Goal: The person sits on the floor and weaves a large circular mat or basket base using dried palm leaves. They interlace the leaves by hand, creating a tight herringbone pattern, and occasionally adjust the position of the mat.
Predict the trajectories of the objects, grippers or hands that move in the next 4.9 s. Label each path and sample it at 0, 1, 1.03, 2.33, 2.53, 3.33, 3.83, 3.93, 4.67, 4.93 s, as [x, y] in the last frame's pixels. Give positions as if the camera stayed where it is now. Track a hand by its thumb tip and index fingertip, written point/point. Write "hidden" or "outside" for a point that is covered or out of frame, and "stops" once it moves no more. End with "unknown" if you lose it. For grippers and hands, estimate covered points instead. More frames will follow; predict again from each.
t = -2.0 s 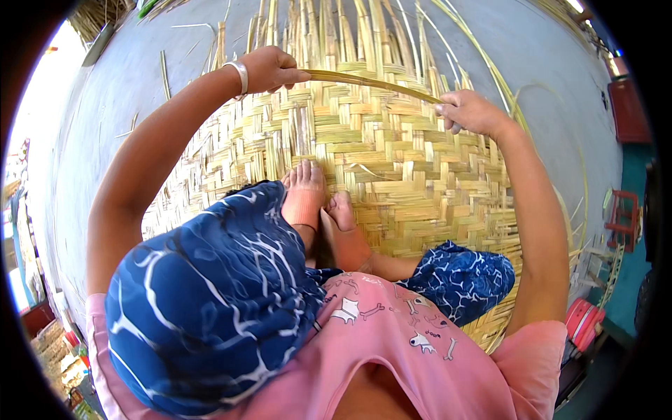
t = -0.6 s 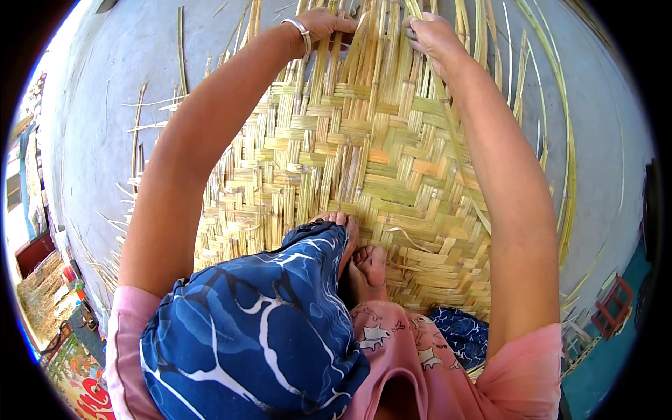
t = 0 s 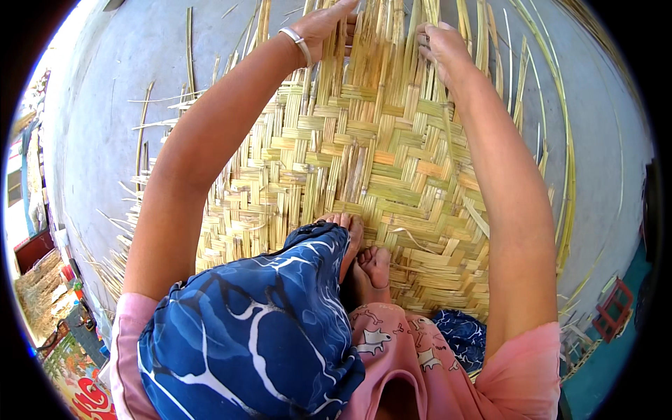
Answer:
long flat yellow-green palm strip: [432, 15] [439, 16] [442, 18] [472, 33] [466, 35] [401, 59] [368, 75] stops
left hand: [364, 12]/[365, 26] [394, 18]/[399, 29] [400, 26]/[400, 33] [436, 30]/[416, 34] [422, 40]/[409, 42] [317, 3]/[325, 4] [296, 69]/[298, 63] [297, 67]/[298, 60] [311, 68]/[302, 59] [314, 67]/[298, 69]
right hand: [425, 27]/[416, 28] [436, 45]/[425, 46] [436, 46]/[426, 47] [464, 54]/[449, 51] [457, 47]/[444, 46] [431, 70]/[432, 74] [429, 79]/[444, 85] [425, 80]/[441, 89] [427, 87]/[441, 93] [425, 82]/[443, 89]

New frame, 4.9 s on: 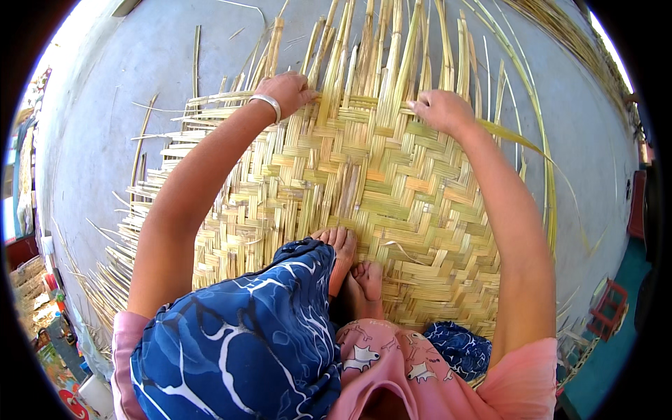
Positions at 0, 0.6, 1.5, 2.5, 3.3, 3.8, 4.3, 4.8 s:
long flat yellow-green palm strip: [362, 102] [363, 104] [407, 114] [363, 110] [300, 97] [315, 85] [317, 82] [306, 95]
left hand: [314, 92]/[299, 93] [321, 92]/[310, 88] [372, 119]/[369, 102] [317, 100]/[294, 101] [266, 85]/[259, 84] [298, 84]/[295, 69] [300, 87]/[294, 84] [273, 79]/[276, 73]
right hand: [412, 106]/[429, 113] [409, 113]/[424, 119] [415, 114]/[430, 120] [409, 115]/[426, 120] [308, 103]/[316, 99] [316, 90]/[320, 82] [318, 90]/[325, 84] [318, 100]/[313, 93]

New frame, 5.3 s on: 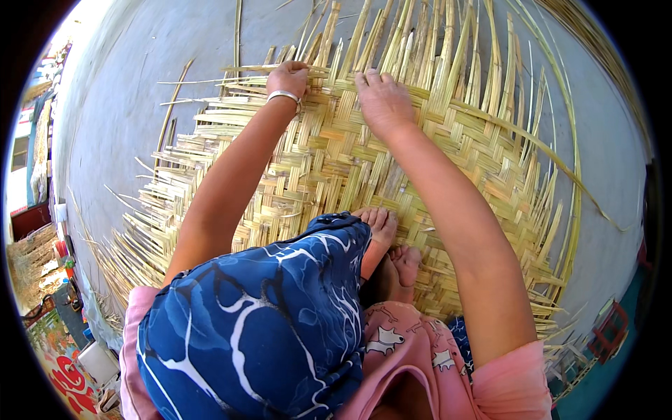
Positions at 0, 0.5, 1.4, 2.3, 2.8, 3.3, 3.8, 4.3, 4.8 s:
long flat yellow-green palm strip: [346, 84] [417, 93] [557, 162] [560, 169] [557, 164] [557, 173] [539, 173] [545, 177] [544, 118]
left hand: [306, 71]/[305, 68] [354, 102]/[350, 74] [552, 155]/[542, 152] [553, 164]/[546, 158] [550, 149]/[544, 149] [553, 162]/[541, 159] [553, 154]/[543, 154] [536, 185]/[535, 171] [551, 132]/[540, 123]
right hand: [372, 94]/[363, 75] [450, 150]/[458, 130] [574, 172]/[567, 165] [587, 192]/[577, 174] [581, 191]/[575, 179] [582, 192]/[575, 181] [572, 185]/[563, 178] [569, 193]/[563, 182] [558, 200]/[553, 199]

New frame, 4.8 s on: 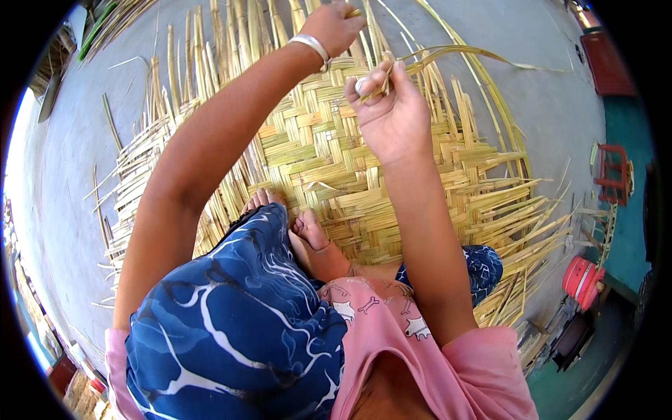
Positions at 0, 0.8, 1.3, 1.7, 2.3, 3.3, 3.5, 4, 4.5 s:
long flat yellow-green palm strip: [355, 15] [309, 31] [290, 51] [301, 46] [297, 63] [354, 46] [344, 34] [329, 24] [336, 51]
tapered palm strip offcut: [446, 50] [412, 66] stops
left hand: [366, 20]/[355, 22] [303, 48]/[295, 48] [288, 44]/[282, 51] [296, 55]/[294, 52] [280, 63]/[285, 56] [346, 55]/[332, 55] [343, 47]/[329, 50] [332, 40]/[321, 46] [336, 52]/[330, 50]
right hand: [407, 68]/[392, 70] [326, 35]/[322, 42] [298, 34]/[304, 35] [323, 21]/[325, 20] [340, 51]/[343, 49] [399, 29]/[387, 40] [383, 21]/[384, 30] [356, 21]/[352, 31] [353, 19]/[347, 24]

